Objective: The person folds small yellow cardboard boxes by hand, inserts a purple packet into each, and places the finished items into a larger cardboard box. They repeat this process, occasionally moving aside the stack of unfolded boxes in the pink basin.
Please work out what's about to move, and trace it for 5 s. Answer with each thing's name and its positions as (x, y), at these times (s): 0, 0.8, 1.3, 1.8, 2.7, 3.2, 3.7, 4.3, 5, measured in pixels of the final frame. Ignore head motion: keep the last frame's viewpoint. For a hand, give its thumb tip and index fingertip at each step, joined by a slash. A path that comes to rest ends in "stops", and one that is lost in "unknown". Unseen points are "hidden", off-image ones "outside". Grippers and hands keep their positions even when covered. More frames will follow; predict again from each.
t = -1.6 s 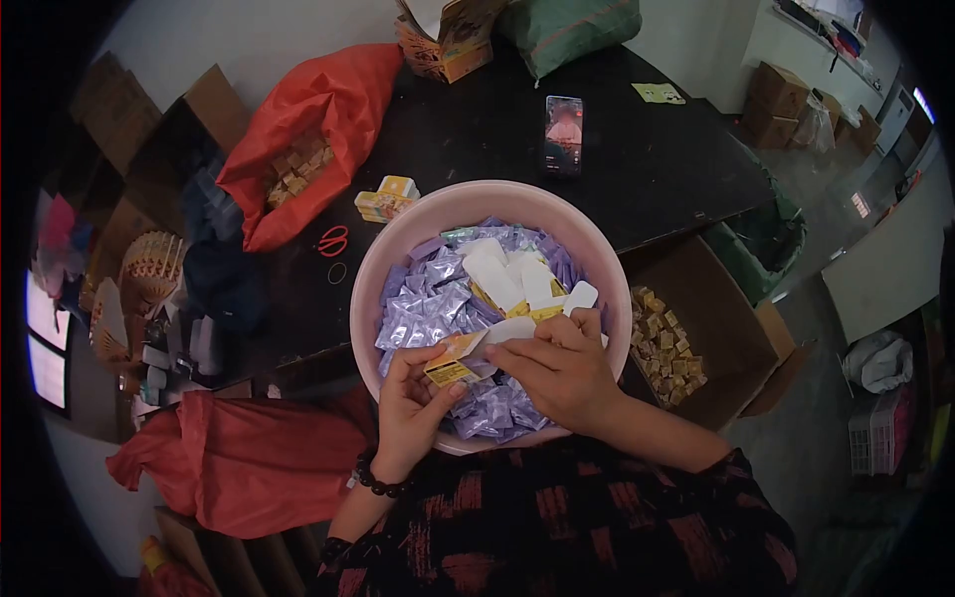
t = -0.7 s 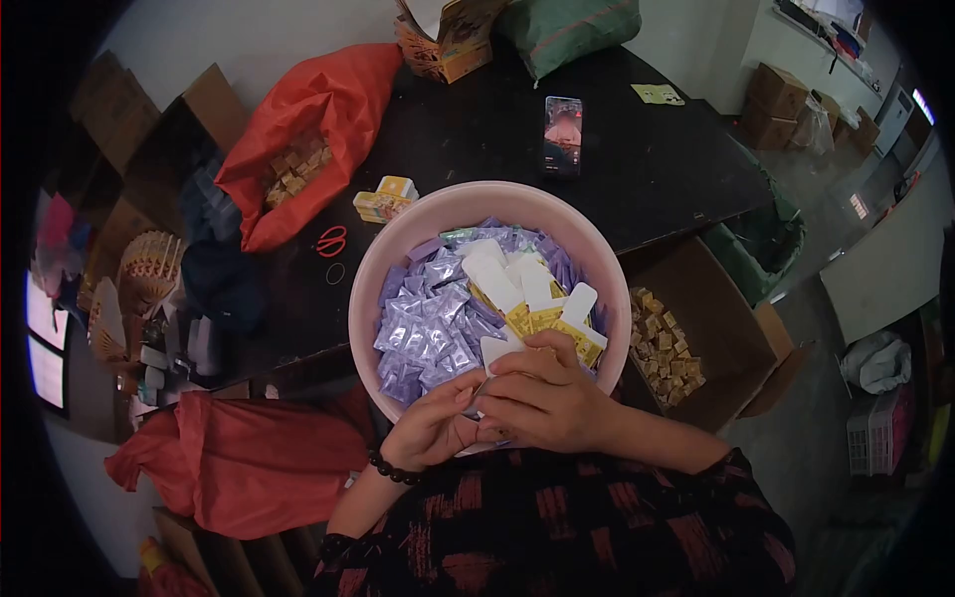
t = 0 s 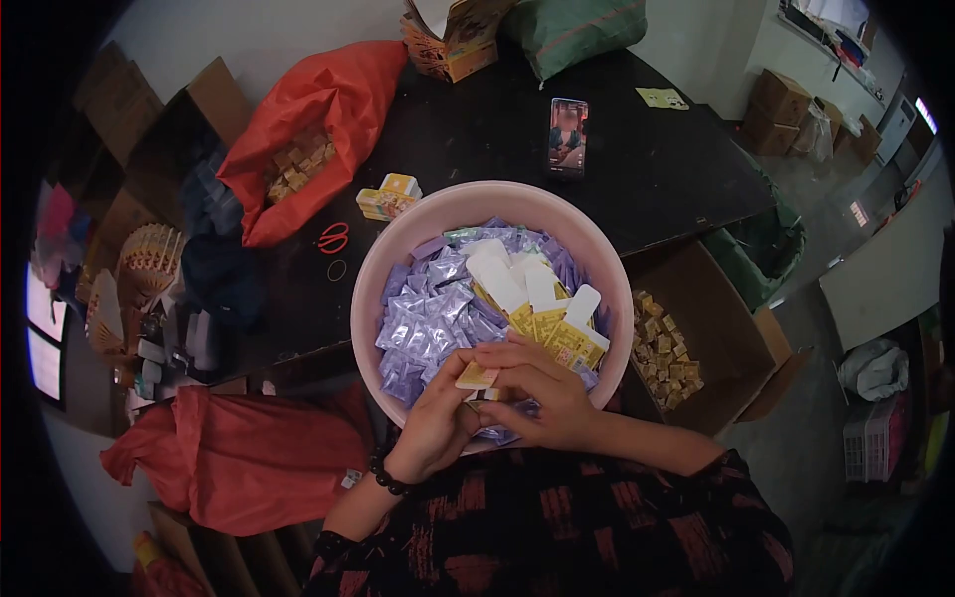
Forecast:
small yellow cardboard box: (480, 388) (490, 380) (517, 380) hidden hidden hidden hidden hidden hidden
small yellow cardboard box: (577, 342) (577, 342) (577, 342) (571, 331) (514, 363) (506, 389) (506, 387) (478, 367) (445, 340)
stack of flat yellow and white boxes: (525, 297) (525, 297) (525, 297) (525, 297) (525, 297) (525, 297) (525, 297) (517, 290) (507, 288)
left hand: (477, 377)/(496, 351) (479, 375)/(485, 350) (491, 342)/(513, 347) (560, 350)/(548, 307) (515, 381)/(501, 322) (508, 402)/(503, 361) (511, 403)/(486, 350) (479, 373)/(462, 343) (442, 344)/(434, 316)
right hand: (489, 405)/(490, 378) (504, 387)/(493, 370) (510, 406)/(513, 348) (630, 324)/(649, 285) (532, 372)/(540, 329) (524, 389)/(512, 365) (518, 375)/(515, 359) (562, 282)/(554, 264) (552, 298)/(557, 291)

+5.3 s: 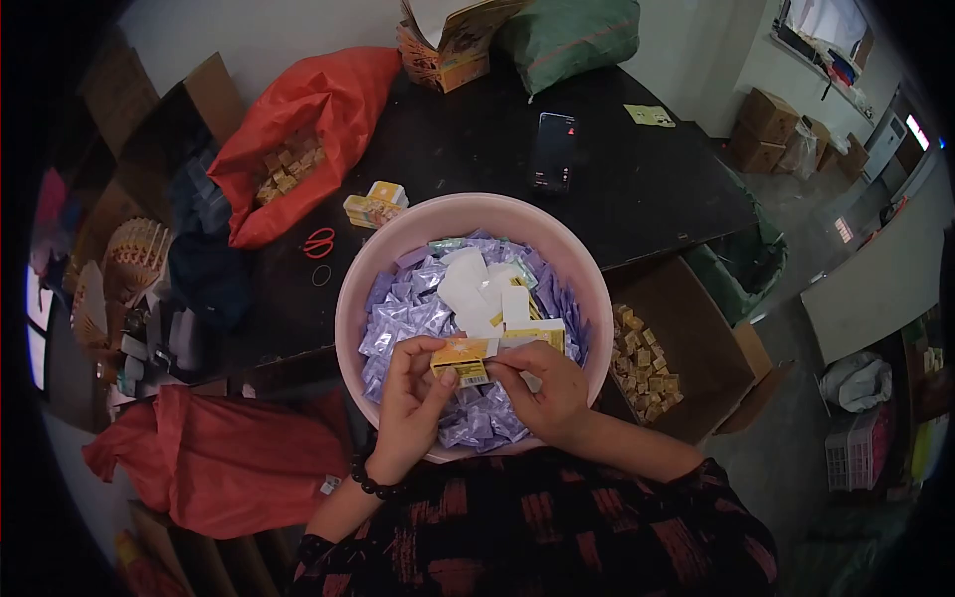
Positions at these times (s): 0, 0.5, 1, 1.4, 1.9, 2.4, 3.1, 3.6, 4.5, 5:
small yellow cardboard box: (461, 361) (464, 373) (475, 413) (483, 408) (487, 397) (520, 404) hidden hidden hidden hidden
small yellow cardboard box: (533, 337) (533, 337) (533, 337) (533, 337) (533, 337) (533, 337) (542, 345) (461, 379) (415, 451) (422, 442)
left hand: (447, 369)/(439, 341) (449, 366)/(463, 353) (453, 386)/(491, 370) (473, 382)/(495, 357) (479, 393)/(496, 358) (498, 368)/(505, 340) (505, 394)/(497, 345) (469, 376)/(466, 339) (462, 430)/(457, 388) (464, 412)/(443, 359)
right hand: (498, 371)/(499, 359) (496, 383)/(489, 361) (490, 417)/(483, 404) (488, 413)/(493, 398) (503, 396)/(494, 376) (502, 434)/(503, 373) (547, 361)/(556, 322) (510, 411)/(508, 355) (485, 414)/(488, 372) (489, 382)/(491, 362)

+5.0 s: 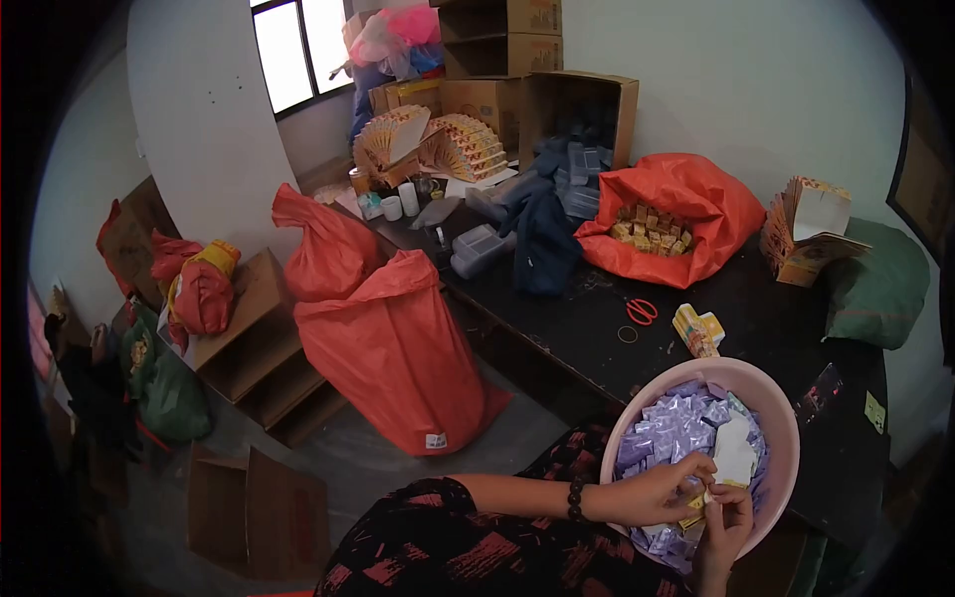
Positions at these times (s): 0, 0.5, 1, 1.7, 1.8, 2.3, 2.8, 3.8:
small yellow cardboard box: (695, 506) (693, 506) (667, 441) (699, 466) (701, 469) (682, 478) (680, 510) (686, 506)
left hand: (694, 510)/(712, 471) (690, 514)/(705, 495) (666, 445)/(674, 406) (691, 473)/(702, 449) (693, 478)/(703, 457) (684, 487)/(694, 467) (690, 482)/(695, 487) (692, 504)/(703, 483)
right hand: (711, 506)/(721, 496) (704, 513)/(707, 503) (656, 499)/(665, 468) (730, 496)/(734, 494) (729, 497)/(737, 491) (714, 491)/(717, 485) (711, 517)/(718, 499) (699, 516)/(715, 500)

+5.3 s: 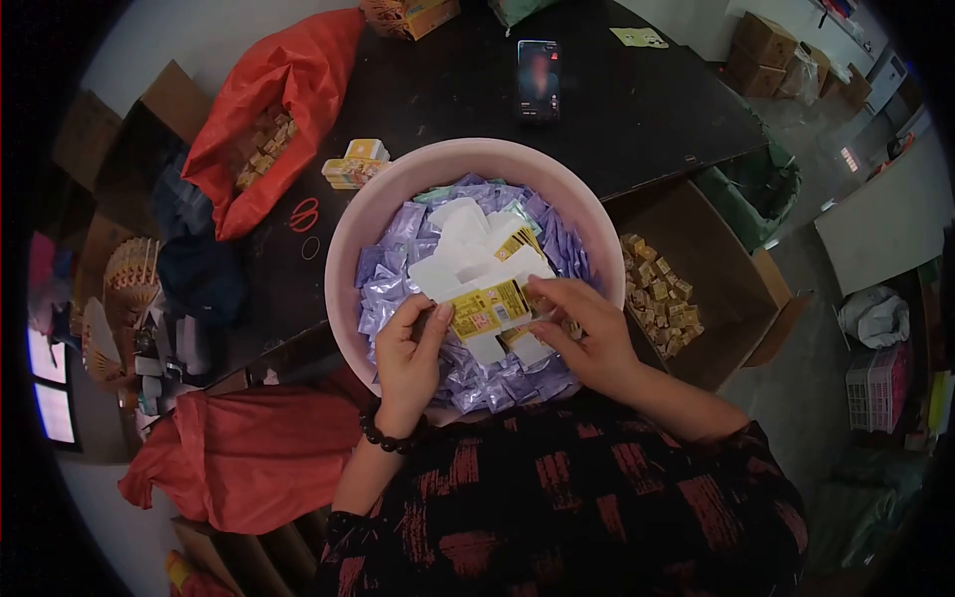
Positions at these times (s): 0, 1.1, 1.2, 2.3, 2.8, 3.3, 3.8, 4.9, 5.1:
small yellow cardboard box: (489, 309) (473, 349) (475, 353) (480, 351) (455, 336) (455, 335) (468, 332) (491, 375) (490, 372)
left hand: (442, 309)/(442, 297) (477, 373)/(458, 315) (476, 376)/(461, 323) (478, 362)/(467, 318) (455, 341)/(439, 303) (452, 345)/(442, 307) (468, 353)/(448, 313) (471, 359)/(490, 327) (480, 364)/(493, 323)
right hand: (541, 325)/(542, 285) (497, 366)/(477, 317) (499, 371)/(473, 327) (501, 350)/(486, 336) (574, 284)/(581, 268) (582, 278)/(592, 273) (528, 335)/(516, 324) (501, 395)/(493, 378) (498, 402)/(487, 375)

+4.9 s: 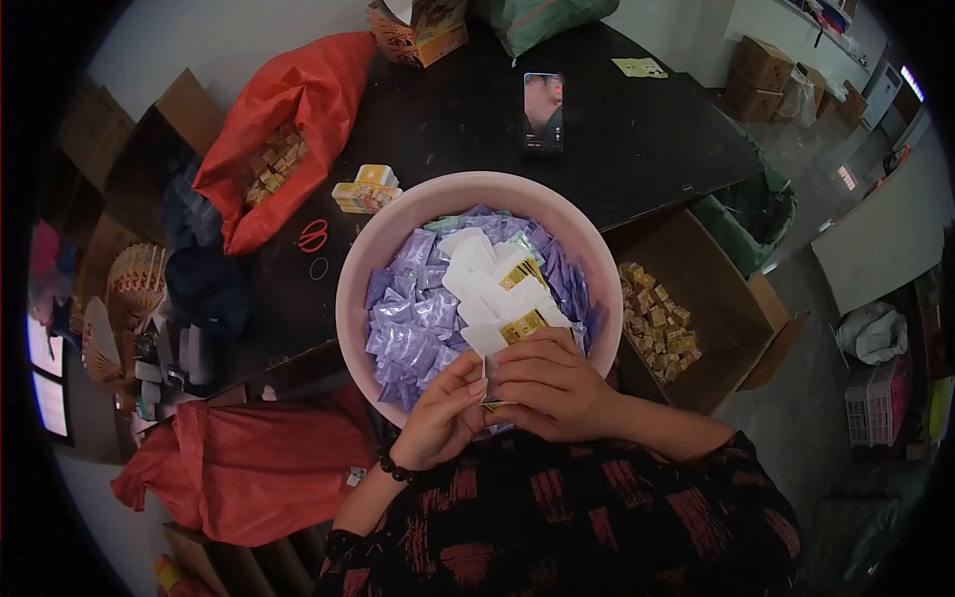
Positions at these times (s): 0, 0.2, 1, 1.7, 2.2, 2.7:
small yellow cardboard box: (497, 394) (495, 391) (492, 372) (508, 373) (490, 363) (496, 374)
left hand: (477, 380)/(495, 350) (486, 385)/(498, 346) (470, 366)/(493, 336) (484, 366)/(501, 339) (487, 376)/(484, 328) (485, 371)/(494, 338)
right hand: (505, 414)/(499, 397) (502, 420)/(493, 395) (520, 366)/(527, 315) (511, 378)/(510, 356) (505, 382)/(497, 357) (504, 406)/(498, 371)

